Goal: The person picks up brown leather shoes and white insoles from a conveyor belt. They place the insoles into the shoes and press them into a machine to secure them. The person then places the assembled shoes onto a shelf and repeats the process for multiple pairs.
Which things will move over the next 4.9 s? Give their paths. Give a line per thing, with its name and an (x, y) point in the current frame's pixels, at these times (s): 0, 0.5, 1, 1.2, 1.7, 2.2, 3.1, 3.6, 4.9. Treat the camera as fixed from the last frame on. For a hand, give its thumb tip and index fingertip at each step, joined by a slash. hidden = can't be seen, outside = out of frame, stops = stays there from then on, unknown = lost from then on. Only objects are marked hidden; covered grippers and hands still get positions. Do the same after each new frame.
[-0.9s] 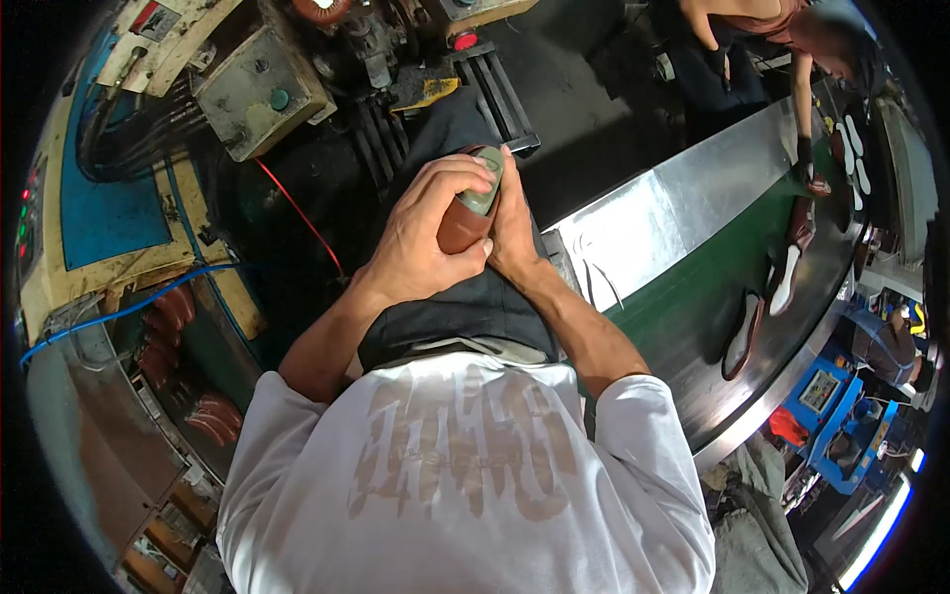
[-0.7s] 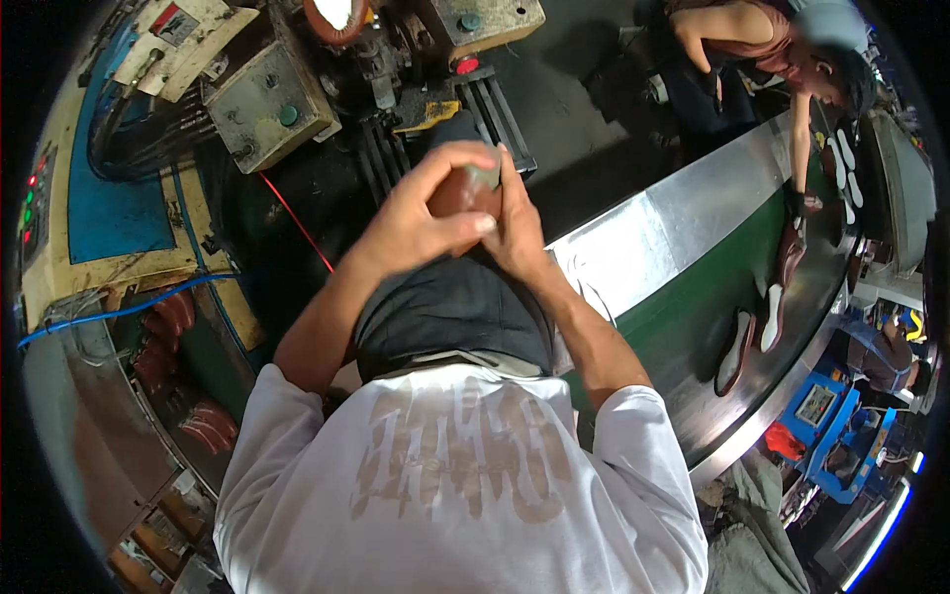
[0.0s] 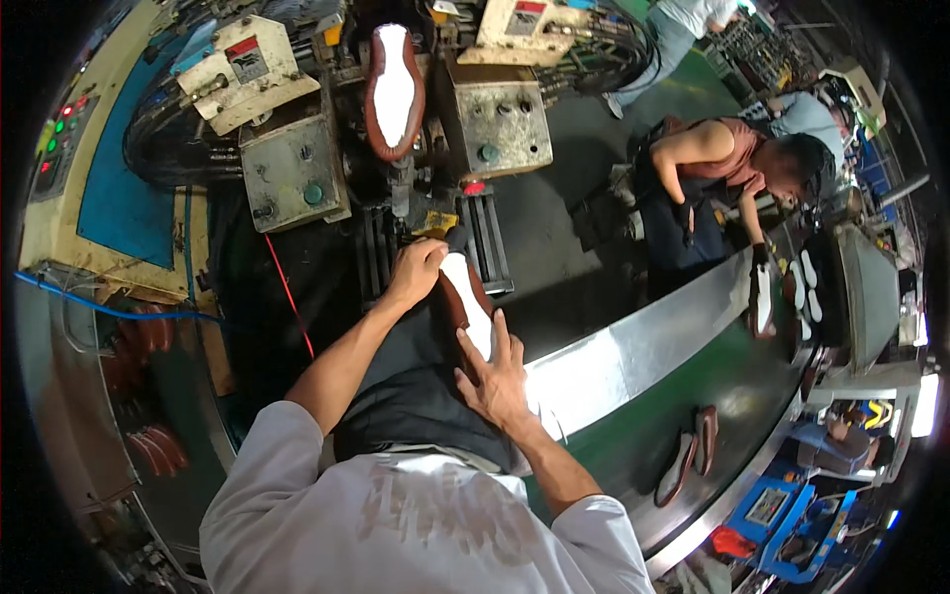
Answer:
brown leather shoe with white insole: (466, 304) (485, 165) (391, 66) (391, 63) (388, 50) (383, 10) (382, 22) stops
brown leather shoe with white insole: (393, 89) (397, 86) (288, 238) (287, 295) (315, 312) (345, 284) (320, 302) (180, 407) hidden
left hand: (443, 248)/(443, 245) (393, 73)/(389, 67) (257, 251)/(276, 216) (251, 307)/(278, 285) (285, 321)/(303, 299) (320, 293)/(333, 268) (308, 306)/(315, 269) (210, 410)/(184, 395) (176, 388)/(164, 380)
right hand: (463, 376)/(463, 333) (480, 247)/(486, 190) (383, 126)/(385, 80) (371, 131)/(381, 81) (373, 111)/(383, 67) (364, 54)/(374, 15) (332, 208)/(327, 207) (439, 250)/(441, 248) (595, 445)/(592, 444)

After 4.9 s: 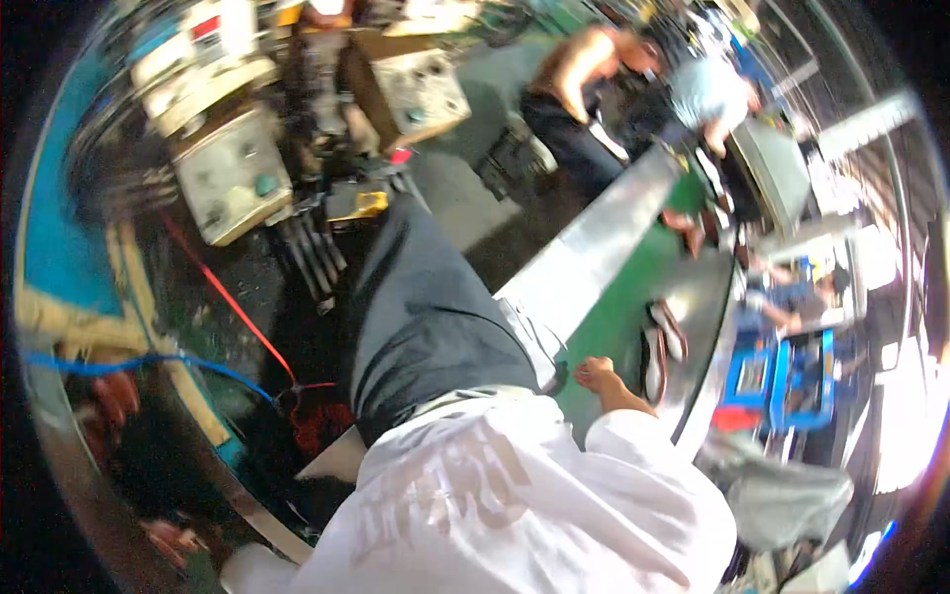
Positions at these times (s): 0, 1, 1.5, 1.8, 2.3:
brown leather shoe with white insole: (653, 364) (636, 368) (563, 273) (511, 234) (478, 255)
left hand: (166, 470)/(150, 467) (397, 261)/(402, 255) (538, 217)/(532, 201) (500, 272)/(484, 202) (482, 289)/(484, 242)
right hand: (586, 358)/(583, 360) (625, 377)/(642, 376) (547, 303)/(551, 279) (488, 242)/(477, 219) (435, 283)/(451, 233)

